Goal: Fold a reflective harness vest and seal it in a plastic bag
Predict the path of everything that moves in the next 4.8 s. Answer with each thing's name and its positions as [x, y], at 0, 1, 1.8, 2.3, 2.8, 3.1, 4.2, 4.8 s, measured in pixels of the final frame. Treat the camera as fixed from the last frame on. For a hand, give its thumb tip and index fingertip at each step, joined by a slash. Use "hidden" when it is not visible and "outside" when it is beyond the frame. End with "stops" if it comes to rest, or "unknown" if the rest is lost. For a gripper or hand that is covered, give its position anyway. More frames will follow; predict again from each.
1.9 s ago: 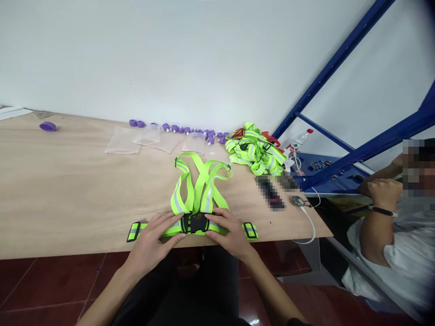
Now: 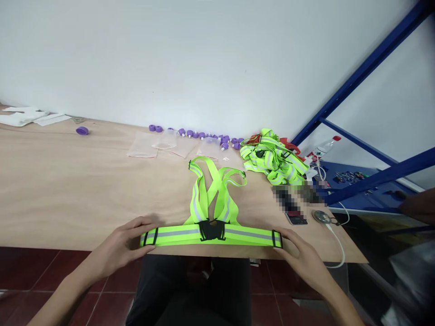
neon yellow reflective harness vest: [213, 210] [211, 211] [216, 210] [217, 206] [215, 205] [219, 202] [220, 207] [214, 204]
left hand: [154, 243]/[163, 226] [153, 240]/[161, 224] [233, 272]/[260, 258] [233, 268]/[249, 260] [235, 265]/[244, 257] [232, 267]/[244, 259] stops
right hand: [277, 244]/[273, 229] [277, 252]/[269, 233] [254, 183]/[250, 174] [240, 182]/[234, 173] [236, 183]/[232, 175] [242, 154]/[238, 149] [202, 168]/[198, 168] [205, 148]/[199, 146]

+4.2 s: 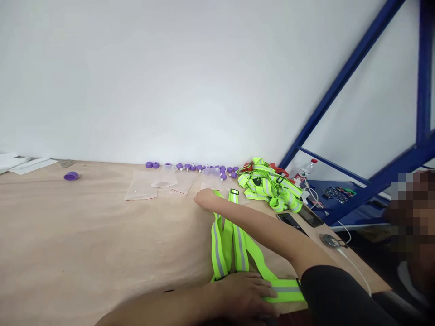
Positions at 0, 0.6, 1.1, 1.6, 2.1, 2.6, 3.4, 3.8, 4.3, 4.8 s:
neon yellow reflective harness vest: [235, 249] [231, 248] [240, 242] [230, 248] [238, 258] [237, 258] [242, 251] [243, 252] stops
left hand: outside/[277, 316] outside/[281, 318] outside/[290, 315] [227, 261]/[225, 239] [184, 319]/[185, 287] [181, 309]/[172, 271] [272, 299]/[269, 262] [268, 302]/[271, 283] [268, 301]/[272, 287] [267, 302]/[272, 287]
right hand: [207, 204]/[202, 205] [210, 184]/[203, 183] [261, 217]/[256, 209] [352, 321]/[345, 321] [307, 296]/[317, 309] [264, 307]/[253, 285] outside/[224, 309] outside/[227, 315] outside [304, 294]/[306, 288]

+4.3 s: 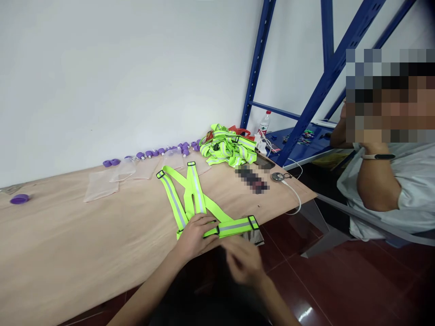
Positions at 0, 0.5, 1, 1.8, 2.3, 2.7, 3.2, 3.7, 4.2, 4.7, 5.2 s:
neon yellow reflective harness vest: [195, 208] [197, 209] [192, 210] [181, 212] [182, 210] [186, 210] [186, 207] [185, 206] [187, 214] stops
left hand: [217, 234]/[221, 224] [216, 235]/[221, 224] [215, 242]/[219, 235] [209, 270]/[220, 265] [181, 251]/[187, 239] [185, 250]/[184, 246] [214, 244]/[218, 223] [198, 242]/[212, 226] [196, 246]/[212, 233] [193, 259]/[210, 240] [194, 254]/[211, 238]
right hand: [230, 249]/[219, 243] [245, 220]/[249, 216] [241, 214]/[245, 215] [181, 243]/[186, 239] [193, 245]/[190, 245] [214, 231]/[210, 226] [211, 229]/[206, 224] [205, 213]/[200, 214] [243, 180]/[254, 166] [242, 177]/[250, 162] [242, 177]/[247, 164]

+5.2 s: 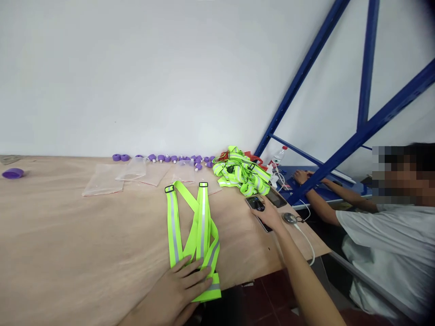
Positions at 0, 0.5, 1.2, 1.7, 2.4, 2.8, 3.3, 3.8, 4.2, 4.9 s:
neon yellow reflective harness vest: [194, 243] [194, 243] [194, 243] [194, 243] [193, 247] [192, 257] [189, 247] [187, 249] [190, 261] [190, 245]
left hand: [196, 299]/[221, 282] [195, 301]/[219, 284] [197, 302]/[219, 282] [193, 292]/[200, 287] [178, 305]/[188, 286] [174, 321]/[185, 299] [179, 262]/[180, 261] [175, 301]/[181, 271] [172, 309]/[183, 282] [176, 257]/[180, 248]
right hand: [253, 208]/[259, 195] [252, 209]/[261, 196] [252, 209]/[260, 197] [252, 209]/[259, 198] [204, 297]/[193, 281] [206, 309]/[195, 296] [200, 266]/[200, 249] [199, 287]/[199, 253] [213, 291]/[204, 277] [207, 258]/[205, 244]

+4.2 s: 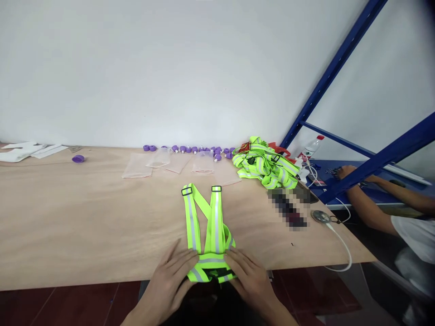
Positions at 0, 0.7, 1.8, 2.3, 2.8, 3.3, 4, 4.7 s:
neon yellow reflective harness vest: [209, 241] [208, 228] [220, 242] [216, 237] [216, 238] [218, 226] [217, 226] [215, 218]
left hand: [193, 277]/[202, 257] [196, 235]/[200, 229] [207, 273]/[218, 253] [214, 270]/[218, 245] [213, 215]/[213, 202] [206, 204]/[212, 201] [212, 218]/[214, 203] [211, 212]/[215, 203]
right hand: [230, 270]/[221, 257] [225, 241]/[223, 228] [235, 273]/[227, 256] [233, 266]/[222, 247] [229, 270]/[223, 254] [225, 229]/[229, 233] [232, 228]/[227, 225] [219, 228]/[214, 224]

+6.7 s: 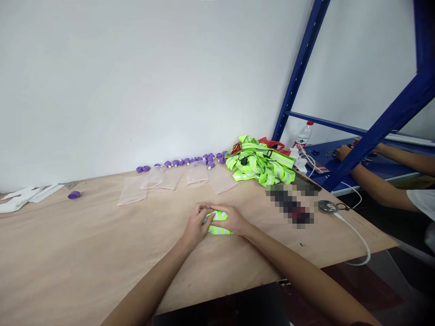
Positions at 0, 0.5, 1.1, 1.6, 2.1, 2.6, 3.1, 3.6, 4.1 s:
neon yellow reflective harness vest: [219, 223] [213, 222] [209, 220] [208, 220] [207, 220] [206, 221] [213, 211] [224, 201] [230, 197]
clear plastic bag: [196, 174] [196, 174] [196, 174] [196, 174] [196, 174] [196, 174] [201, 179] stops
left hand: [212, 215]/[215, 212] [206, 210]/[209, 207] [207, 214]/[205, 206] [208, 213]/[204, 205] [196, 187]/[193, 179] [192, 183]/[193, 177] [197, 185]/[199, 186] [210, 195]/[210, 198] [226, 203]/[222, 205]
right hand: [210, 223]/[207, 206] [211, 219]/[206, 213] [207, 232]/[204, 211] [205, 232]/[206, 212] [205, 231]/[204, 211] [205, 230]/[203, 212] [213, 217]/[213, 201] [222, 206]/[224, 192] [226, 202]/[230, 189]

